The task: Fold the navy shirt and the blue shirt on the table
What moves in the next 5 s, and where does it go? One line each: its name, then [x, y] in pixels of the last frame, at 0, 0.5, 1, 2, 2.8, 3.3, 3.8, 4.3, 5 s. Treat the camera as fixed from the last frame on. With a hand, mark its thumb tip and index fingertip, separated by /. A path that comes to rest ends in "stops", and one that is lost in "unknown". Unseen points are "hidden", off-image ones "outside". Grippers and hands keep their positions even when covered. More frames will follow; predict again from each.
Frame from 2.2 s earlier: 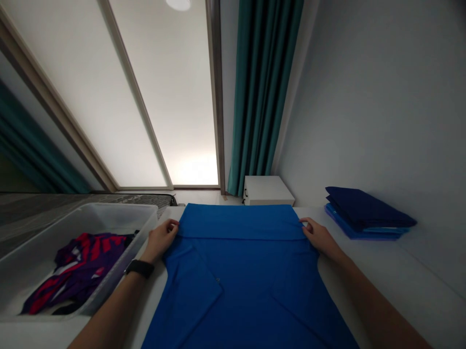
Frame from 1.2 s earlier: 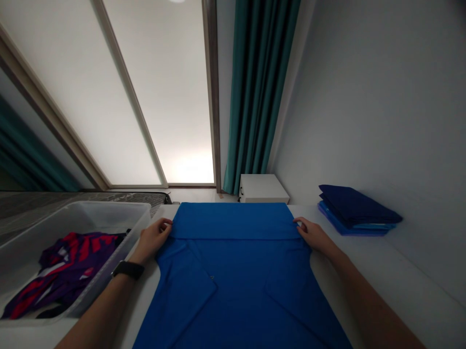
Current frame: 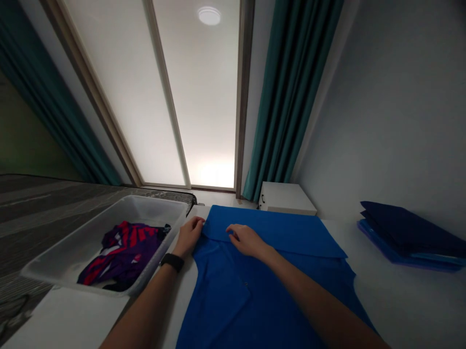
blue T-shirt: [268, 286] [266, 280] [273, 273] [272, 269] [273, 271] stops
left hand: [202, 222]/[205, 223] [202, 221]/[206, 222] [207, 212]/[208, 209] [211, 203]/[216, 204] [214, 203]/[213, 206] [214, 205]/[214, 207] [213, 205]/[214, 205] stops
right hand: [231, 236]/[226, 234] [213, 227]/[212, 225] [233, 205]/[231, 208] [213, 227]/[209, 226] [209, 238]/[203, 234] [207, 239]/[203, 239] [209, 236]/[203, 230] [203, 249]/[201, 233] [221, 224]/[223, 212]

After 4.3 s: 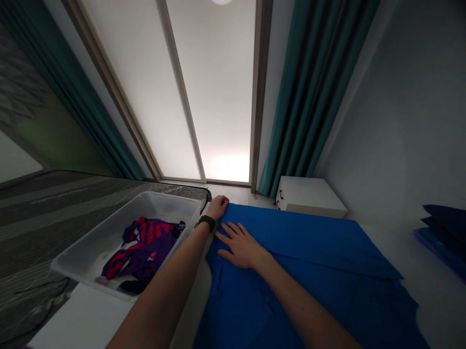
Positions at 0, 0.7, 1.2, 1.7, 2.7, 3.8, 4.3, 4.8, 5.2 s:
blue T-shirt: [299, 286] [296, 286] [294, 289] [291, 289] [292, 293] [293, 291] [287, 287] [280, 273] [281, 272]
left hand: [227, 201]/[229, 202] [226, 200]/[229, 200] [228, 203]/[231, 203] [229, 202]/[230, 203] [229, 202]/[230, 200] [251, 217]/[243, 205] [323, 242]/[314, 222] [371, 254]/[363, 235] [385, 265]/[376, 255]
right hand: [218, 252]/[215, 234] [236, 225]/[238, 211] [250, 222]/[253, 210] [300, 223]/[303, 212] [320, 232]/[321, 220] [319, 232]/[320, 220] [350, 225]/[342, 218] [374, 234]/[364, 234] [380, 242]/[372, 246]

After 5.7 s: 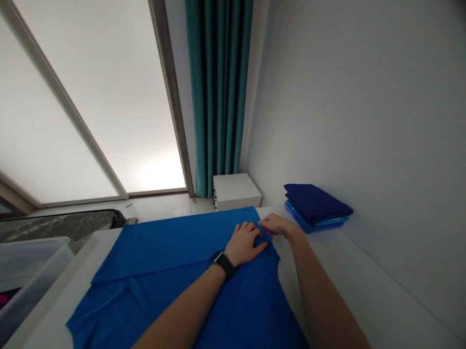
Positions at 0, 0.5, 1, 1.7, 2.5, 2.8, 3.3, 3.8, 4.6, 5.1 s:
left hand: [267, 245]/[262, 240] [263, 238]/[256, 239] [256, 238]/[263, 238] [256, 237]/[263, 237] [262, 243]/[264, 242] [255, 234]/[257, 226] [253, 232]/[249, 217] [255, 236]/[251, 220] [245, 229]/[243, 215] [239, 226]/[236, 213]
right hand: [259, 224]/[265, 233] [258, 220]/[256, 231] [260, 217]/[255, 224] [255, 209]/[249, 207] [254, 205]/[249, 204] [257, 211]/[253, 205] [268, 231]/[260, 221] [268, 230]/[262, 224] [253, 222]/[250, 211] [249, 221]/[251, 210]

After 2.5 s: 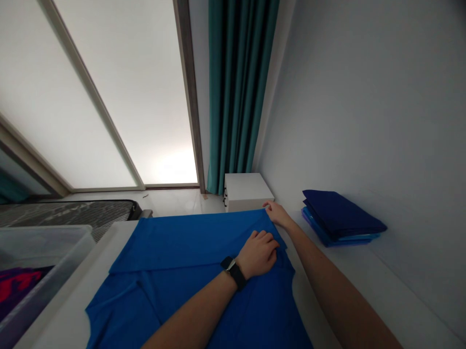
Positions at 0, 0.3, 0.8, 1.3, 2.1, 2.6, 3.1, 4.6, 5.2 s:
blue T-shirt: [204, 285] [203, 284] [201, 285] [200, 285] [201, 287] [202, 287] [203, 288] [213, 305] [212, 306]
left hand: [275, 252]/[278, 251] [268, 241]/[270, 233] [266, 238]/[262, 222] [268, 243]/[264, 225] [257, 234]/[256, 219] [251, 230]/[248, 216] [250, 230]/[248, 216] [171, 240]/[173, 223] [160, 236]/[155, 221]
right hand: [267, 209]/[262, 207] [270, 215]/[266, 209] [282, 239]/[274, 227] [282, 238]/[275, 230] [266, 228]/[263, 215] [262, 225]/[264, 213] [256, 230]/[258, 217] [245, 230]/[249, 215] [244, 230]/[249, 216]

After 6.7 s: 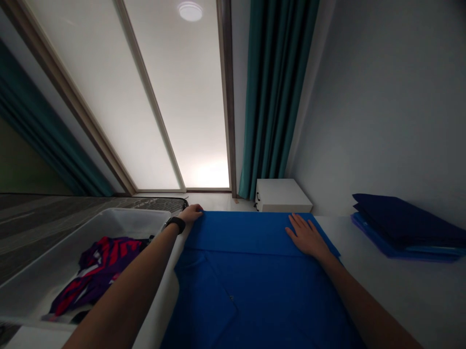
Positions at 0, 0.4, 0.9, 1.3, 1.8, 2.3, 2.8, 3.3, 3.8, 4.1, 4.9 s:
blue T-shirt: [259, 286] [260, 287] [253, 285] [252, 282] [253, 283] [254, 284] [259, 289] [262, 316] [261, 300] [261, 299] outside
left hand: [201, 213]/[203, 212] [202, 211]/[202, 212] [203, 211]/[201, 214] [204, 211]/[202, 213] [204, 211]/[202, 213] [203, 212]/[202, 213] [196, 207]/[195, 207] [186, 212]/[186, 213] [190, 210]/[190, 208] [192, 208]/[192, 208] [166, 286]/[170, 279]
right hand: [287, 229]/[290, 217] [288, 229]/[290, 217] [292, 224]/[290, 215] [311, 210]/[306, 211] [310, 210]/[308, 207] [312, 213]/[309, 212] [321, 208]/[317, 208] [340, 216]/[339, 213] [332, 210]/[331, 209] [331, 209]/[328, 207] [383, 302]/[376, 296]

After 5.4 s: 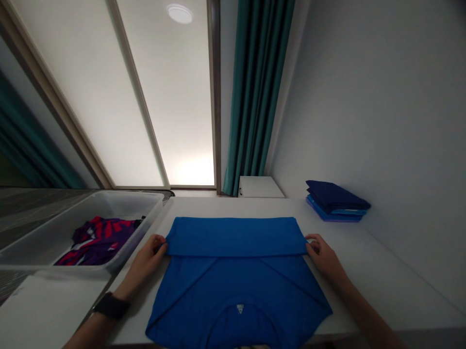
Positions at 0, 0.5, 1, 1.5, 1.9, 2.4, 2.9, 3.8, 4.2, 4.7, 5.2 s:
left hand: [169, 243]/[164, 244] [166, 251]/[164, 249] [166, 251]/[163, 249] [164, 249]/[163, 249] [158, 247]/[161, 248] [157, 245]/[162, 243] [168, 223]/[174, 220] [180, 219]/[179, 217] stops
right hand: [306, 244]/[307, 241] [309, 251]/[304, 242] [310, 253]/[305, 243] [261, 238]/[256, 235] [185, 251]/[181, 248] [176, 240]/[175, 241] [195, 211]/[195, 212] [168, 268]/[165, 264] [183, 268]/[181, 263] [187, 265]/[184, 264] [191, 262]/[191, 266]

